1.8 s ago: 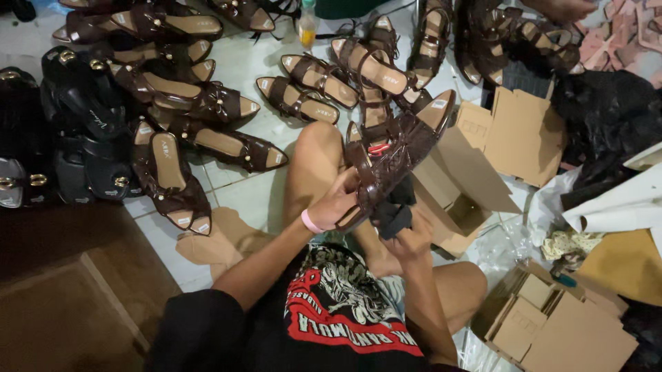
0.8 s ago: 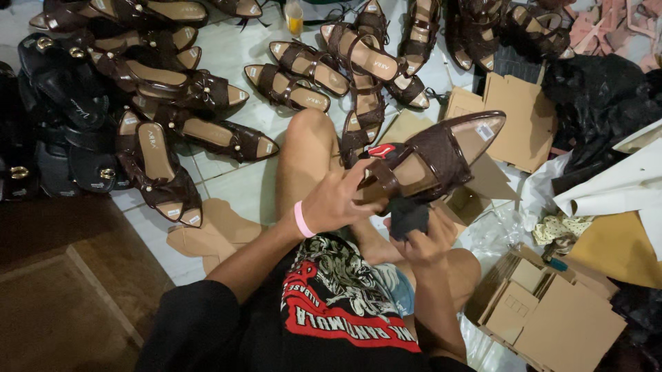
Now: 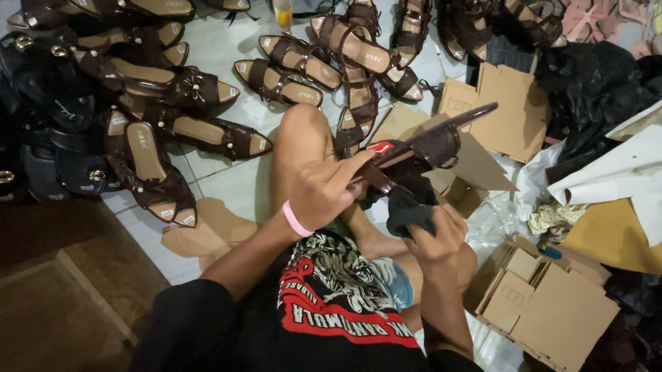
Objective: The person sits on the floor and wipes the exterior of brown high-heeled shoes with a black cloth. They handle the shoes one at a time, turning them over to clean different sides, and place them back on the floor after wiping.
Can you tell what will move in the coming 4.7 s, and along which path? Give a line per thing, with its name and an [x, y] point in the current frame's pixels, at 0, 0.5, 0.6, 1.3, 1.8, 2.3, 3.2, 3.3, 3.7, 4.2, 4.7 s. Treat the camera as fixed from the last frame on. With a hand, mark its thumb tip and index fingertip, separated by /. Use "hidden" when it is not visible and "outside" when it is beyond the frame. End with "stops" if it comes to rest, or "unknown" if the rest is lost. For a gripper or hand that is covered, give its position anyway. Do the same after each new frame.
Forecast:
brown pointed strappy sandal: [419, 153] [427, 164] [423, 155] [406, 139] [374, 125] [370, 123] [369, 123] [366, 123] [358, 123] [383, 150] [383, 171]
black cloth: [410, 207] [391, 197] [401, 198] [420, 214] [417, 211] [397, 212] [385, 221] [383, 224] [373, 224] [388, 209] [427, 223]
left hand: [358, 185]/[369, 151] [367, 182]/[377, 141] [374, 180]/[366, 131] [374, 182]/[349, 134] [361, 169]/[354, 142] [354, 173]/[354, 141] [319, 158]/[352, 138] [317, 157]/[351, 138] [308, 170]/[338, 140] [338, 212]/[359, 160] [370, 208]/[371, 160]
right hand: [408, 236]/[412, 220] [392, 222]/[389, 207] [398, 227]/[403, 212] [402, 208]/[420, 225] [399, 220]/[415, 229] [373, 235]/[390, 218] [356, 241]/[378, 243] [354, 248]/[375, 246] [343, 246]/[365, 244] [369, 210]/[382, 205] [425, 244]/[436, 234]

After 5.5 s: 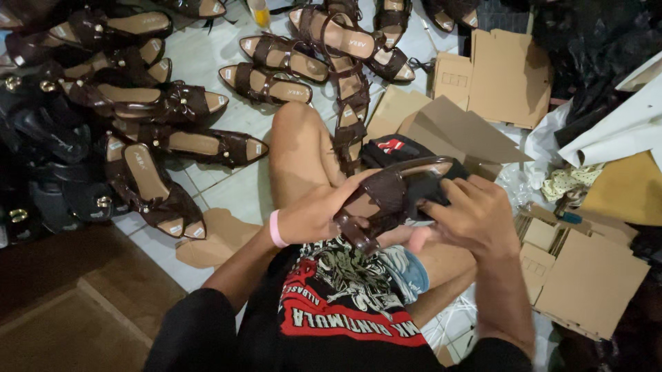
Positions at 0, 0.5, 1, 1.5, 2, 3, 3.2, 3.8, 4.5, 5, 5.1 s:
brown pointed strappy sandal: [385, 196] [398, 189] [397, 185] [367, 173] [380, 167] [390, 167] [392, 169] [421, 171] [410, 182] stops
black cloth: [426, 186] [429, 191] [460, 180] [453, 192] [433, 197] [450, 192] [450, 181] [392, 155] [408, 153] stops
left hand: [352, 224]/[376, 165] [341, 216]/[376, 163] [346, 201]/[380, 167] [361, 197]/[382, 171] [375, 180]/[404, 170] [382, 192]/[408, 182] [383, 188]/[405, 173] [380, 187]/[397, 150] [382, 202]/[406, 175] [382, 194]/[401, 167] [382, 188]/[396, 160]
right hand: [415, 229]/[433, 206] [411, 215]/[442, 201] [439, 196]/[462, 182] [426, 199]/[441, 195] [398, 206]/[419, 211] [420, 201]/[448, 179] [422, 186]/[440, 166] [426, 183]/[423, 166] [445, 184]/[418, 156] [440, 186]/[420, 161] [432, 182]/[411, 162]

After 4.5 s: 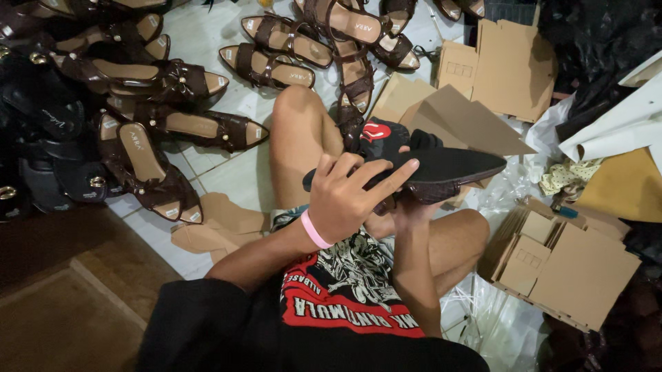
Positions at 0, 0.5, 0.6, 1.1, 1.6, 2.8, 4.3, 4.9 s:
brown pointed strappy sandal: [414, 172] [418, 172] [415, 169] [421, 169] [410, 172] [334, 152] [363, 205] [375, 181]
black cloth: [412, 143] [412, 142] [412, 141] [396, 136] [400, 143] [486, 272] [449, 225] [449, 225]
brown pointed strappy sandal: [351, 126] [351, 126] [351, 126] [351, 126] [351, 126] [351, 126] [351, 126] [399, 148]
left hand: [386, 191]/[413, 162] [387, 182]/[408, 155] [386, 176]/[403, 148] [381, 202]/[393, 123] [354, 183]/[387, 139] [326, 163]/[306, 144] [362, 195]/[350, 183] [394, 143]/[365, 113]
right hand: [448, 175]/[421, 146] [442, 178]/[423, 152] [434, 173]/[414, 152] [422, 159]/[402, 150] [426, 172]/[413, 159] [647, 352]/outside [385, 195]/[378, 188] [374, 187]/[385, 168]

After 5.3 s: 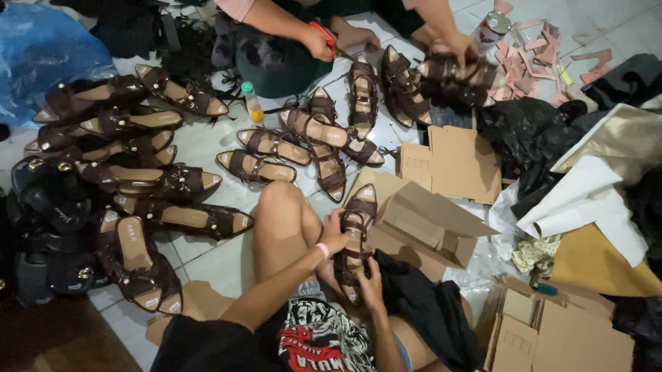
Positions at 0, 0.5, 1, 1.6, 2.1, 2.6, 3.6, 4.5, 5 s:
brown pointed strappy sandal: [354, 253] [344, 238] [361, 203] [354, 104] [362, 114] [362, 114] hidden hidden hidden
brown pointed strappy sandal: [358, 227] [357, 204] [368, 174] [347, 88] [354, 99] [354, 99] hidden hidden hidden
brown pointed strappy sandal: [463, 80] [463, 80] [463, 80] [463, 80] [463, 80] [465, 86] [588, 253] [425, 277] [445, 301]
brown pointed strappy sandal: [445, 74] [445, 74] [445, 74] [445, 74] [445, 74] [442, 84] [567, 217] [382, 228] [375, 239]
left hand: [354, 228]/[345, 201] [341, 221]/[330, 196] [306, 204]/[298, 194] [310, 200]/[303, 194] [321, 198]/[314, 182] [324, 194]/[313, 178] [363, 195]/[359, 184] [395, 259]/[394, 219] [375, 267]/[391, 204]
right hand: [355, 264]/[365, 245] [336, 272]/[351, 244] [360, 221]/[370, 207] [363, 107]/[359, 110] [405, 121]/[418, 110] [501, 78]/[520, 77] [621, 302]/[616, 277] [456, 304]/[461, 294] [491, 315]/[492, 322]

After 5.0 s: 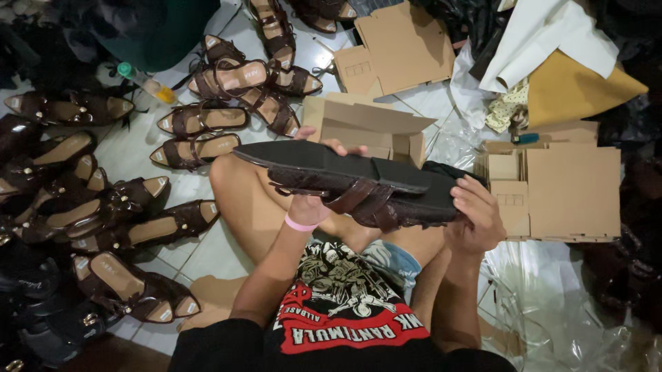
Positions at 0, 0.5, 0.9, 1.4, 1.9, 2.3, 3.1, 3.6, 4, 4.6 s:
brown pointed strappy sandal: [405, 202] [408, 205] [402, 208] [357, 195] [361, 178] [403, 144] [422, 123] [381, 127] [323, 153] [309, 164]
brown pointed strappy sandal: [316, 172] [306, 173] [301, 175] [328, 221] [331, 218] stops
teal lighter: [526, 138] [526, 138] [526, 138] [526, 138] [526, 138] [526, 138] [518, 135] [497, 147] [396, 201] [356, 203]
left hand: [319, 201]/[313, 127] [307, 208]/[306, 126] [292, 193]/[294, 137] [331, 219]/[318, 184] [365, 194]/[371, 167] [423, 173]/[408, 131] [440, 160]/[418, 103] [410, 174]/[385, 111] [350, 184]/[321, 129] [338, 193]/[302, 130]
right hand: [459, 193]/[462, 199] [457, 204]/[477, 210] [460, 215]/[479, 219] [407, 224]/[415, 214] [466, 173]/[474, 161] [508, 149]/[532, 137] [517, 142]/[531, 135] [490, 158]/[489, 153] [395, 199]/[388, 198] [363, 185]/[355, 200]

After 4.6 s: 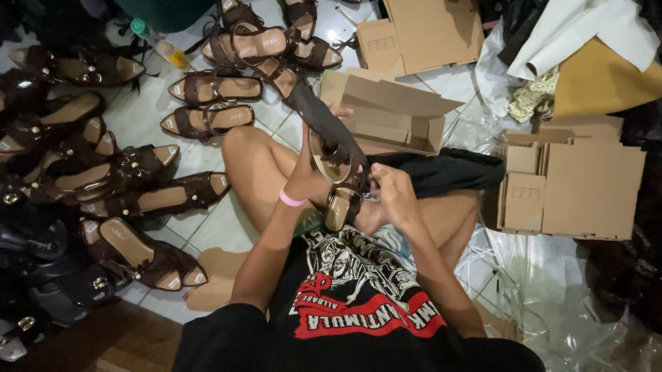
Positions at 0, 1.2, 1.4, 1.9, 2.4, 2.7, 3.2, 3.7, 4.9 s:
brown pointed strappy sandal: [331, 139] [326, 159] [316, 149] [325, 154] [319, 157] [328, 159] [325, 163] [327, 150] [391, 177]
teal lighter: [374, 184] [377, 186] [382, 181] [375, 184] [374, 181] [385, 181] [375, 180] hidden [546, 209]
left hand: [357, 172]/[325, 104] [351, 184]/[331, 119] [350, 183]/[318, 112] [355, 184]/[331, 120] [349, 184]/[321, 117] [355, 184]/[329, 122] [356, 181]/[332, 121] [342, 184]/[344, 147] [361, 203]/[373, 199]
right hand: [381, 167]/[371, 181] [378, 173]/[373, 177] [383, 160]/[380, 179] [379, 184]/[375, 187] [380, 174]/[370, 171] [372, 175]/[371, 183] [382, 176]/[372, 181] [488, 176]/[504, 170] [437, 236]/[409, 180]

